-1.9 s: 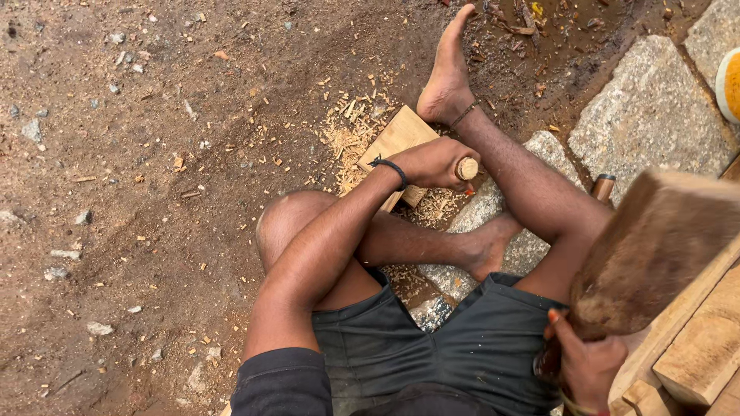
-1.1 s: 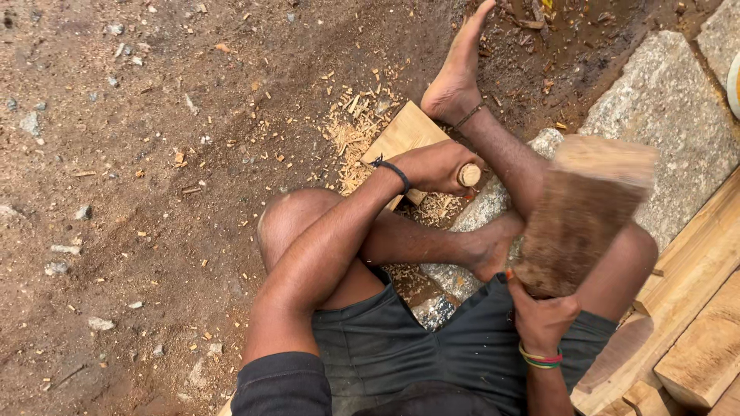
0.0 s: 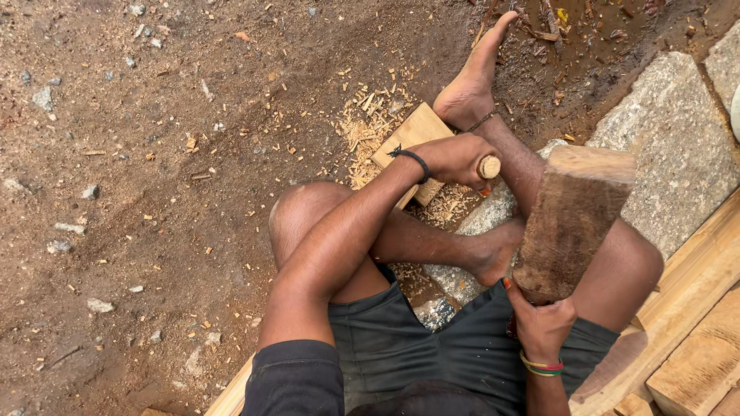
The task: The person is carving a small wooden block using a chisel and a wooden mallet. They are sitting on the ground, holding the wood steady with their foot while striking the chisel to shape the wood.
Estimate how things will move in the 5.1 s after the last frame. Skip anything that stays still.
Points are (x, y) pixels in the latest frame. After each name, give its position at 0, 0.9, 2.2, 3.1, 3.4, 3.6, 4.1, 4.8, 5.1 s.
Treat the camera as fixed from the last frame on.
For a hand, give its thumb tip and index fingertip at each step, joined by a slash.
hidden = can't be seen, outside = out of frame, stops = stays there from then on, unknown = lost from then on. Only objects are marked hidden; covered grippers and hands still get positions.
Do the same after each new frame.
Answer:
wooden mallet: (569, 229) (574, 192) (625, 194) (482, 190) (575, 215) (717, 275) (608, 271) (618, 225) (618, 225)
wooden-handled chisel: (488, 169) (490, 168) (461, 167) (452, 162) (450, 161) (412, 70) (440, 137) (453, 162) (459, 161)
left hand: (486, 192)/(488, 175) (484, 187)/(482, 174) (465, 189)/(465, 170) (415, 180)/(413, 167) (453, 183)/(450, 170) (444, 89)/(434, 77) (460, 157)/(446, 150) (469, 180)/(458, 166) (473, 180)/(463, 167)
right hand: (509, 280)/(529, 272) (522, 244)/(546, 247) (533, 239)/(567, 234) (484, 244)/(513, 230) (515, 268)/(542, 255) (586, 298)/(607, 313) (564, 299)/(578, 306) (620, 260)/(622, 268) (653, 182)/(650, 182)

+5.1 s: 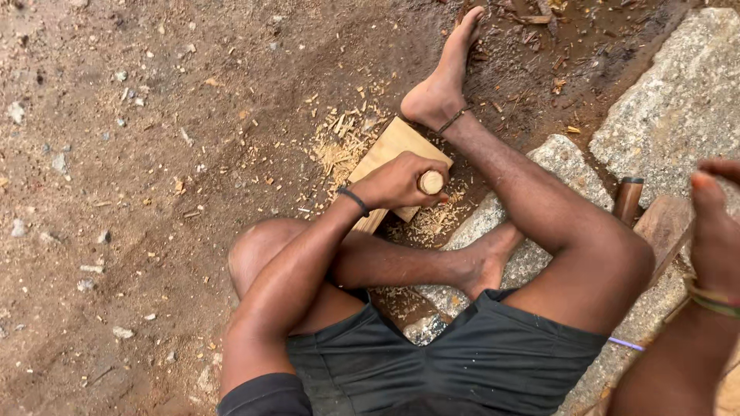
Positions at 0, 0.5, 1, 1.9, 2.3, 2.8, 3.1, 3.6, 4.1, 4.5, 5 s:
wooden-handled chisel: (430, 183) hidden hidden (417, 189) (377, 140) (412, 158) (426, 170) (415, 169) (420, 183) (436, 194) (425, 188)
left hand: (445, 204)/(436, 189) (431, 209)/(442, 185) (430, 211)/(436, 187) (421, 214)/(417, 200) (418, 166)/(409, 156) (432, 176)/(423, 165) (447, 195)/(434, 182) (435, 185)/(422, 176) (437, 203)/(430, 187) (435, 209)/(432, 194) (416, 208)/(415, 191)
right hand: (692, 194)/(697, 191) (382, 165)/(396, 157) (395, 145)/(387, 142) (455, 168)/(434, 168) (538, 216)/(509, 210) (483, 213)/(484, 203) (484, 210)/(485, 201) (507, 204)/(503, 199) (508, 141)/(508, 135) (393, 153)/(403, 139) (361, 142)/(373, 142)

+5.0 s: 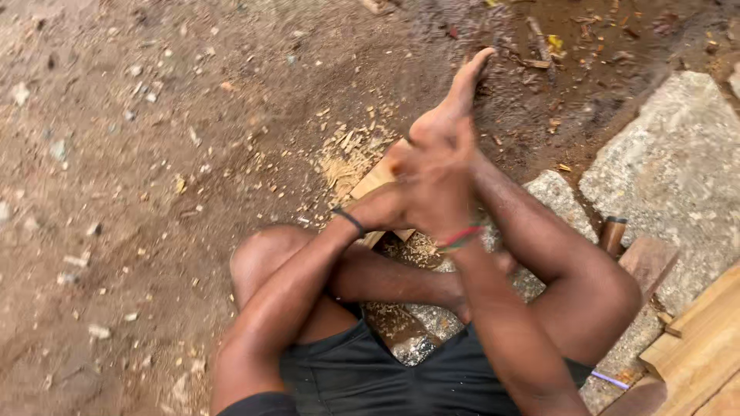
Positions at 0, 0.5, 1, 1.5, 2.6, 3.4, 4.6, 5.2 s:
wooden-handled chisel: (428, 215) (418, 208) (407, 201) (417, 198) (417, 209) hidden (430, 204) hidden
left hand: (418, 232)/(417, 216) (410, 222)/(410, 210) (428, 217)/(418, 209) (438, 213)/(427, 208) (435, 223)/(427, 217) (427, 234)/(426, 213) (446, 226)/(437, 212) (424, 231)/(425, 221)
right hand: (383, 169)/(389, 169) (373, 188)/(381, 182) (451, 176)/(434, 173) (524, 166)/(502, 171) (554, 185)/(536, 185) (383, 184)/(395, 179) (500, 198)/(464, 195) (422, 176)/(414, 170)

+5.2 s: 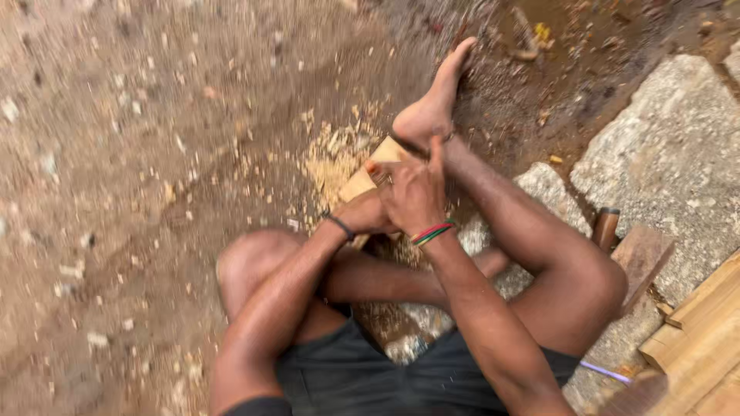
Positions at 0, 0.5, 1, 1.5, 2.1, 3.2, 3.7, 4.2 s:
wooden-handled chisel: hidden hidden hidden (418, 193) hidden (315, 187) (369, 174) (368, 196)
left hand: (404, 225)/(405, 215) (404, 225)/(409, 206) (390, 227)/(393, 215) (433, 210)/(422, 198) (376, 209)/(377, 202) (343, 176)/(322, 167) (375, 196)/(374, 151) (397, 183)/(376, 183)
right hand: (391, 171)/(385, 165) (345, 171)/(363, 172) (358, 181)/(371, 182) (480, 147)/(430, 146) (345, 185)/(356, 175) (418, 197)/(428, 163) (416, 226)/(414, 217) (454, 208)/(451, 204)

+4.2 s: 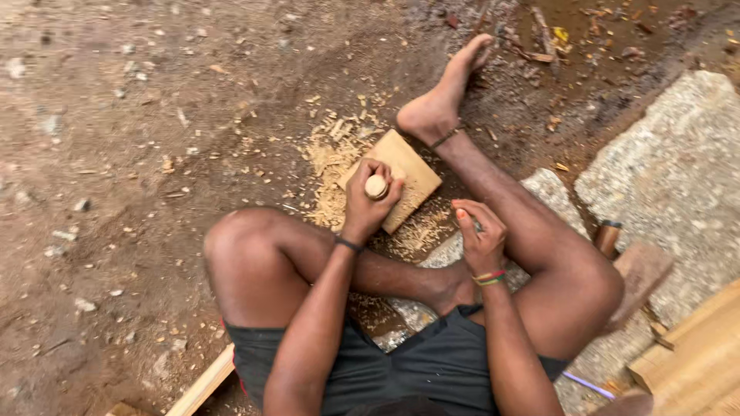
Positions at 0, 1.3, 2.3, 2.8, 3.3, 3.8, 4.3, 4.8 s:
wooden-handled chisel: (376, 187) (376, 186) (396, 184) (377, 188) (389, 188) (388, 184) (393, 189) (397, 190)
left hand: (406, 177)/(385, 175) (405, 189)/(393, 188) (426, 189)/(412, 186) (411, 190)/(399, 190) (418, 192)/(406, 190) (419, 190)/(407, 189) (423, 193)/(410, 191) (425, 193)/(411, 190)
right hand: (462, 208)/(459, 203) (452, 210)/(450, 206) (457, 206)/(456, 205) (459, 213)/(458, 211) (457, 211)/(457, 210) (455, 210)/(456, 208) (441, 167)/(440, 158) (347, 148)/(361, 135)

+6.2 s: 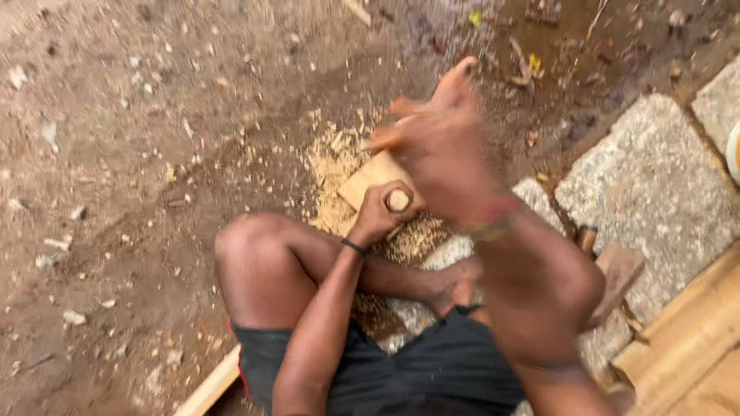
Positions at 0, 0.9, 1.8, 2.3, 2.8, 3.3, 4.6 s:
wooden-handled chisel: (398, 201) hidden (454, 210) (453, 231) (394, 199) (389, 190) (368, 198)
left hand: (413, 208)/(409, 192) (413, 206)/(409, 189) (485, 234)/(478, 227) (485, 234)/(471, 225) (410, 182)/(400, 183) (408, 174)/(397, 175) (388, 189)/(386, 194)
right hand: (393, 151)/(390, 154) (359, 179)/(380, 191) (498, 228)/(500, 216) (463, 220)/(467, 216) (419, 208)/(417, 202) (411, 206)/(408, 199) (450, 170)/(447, 168)

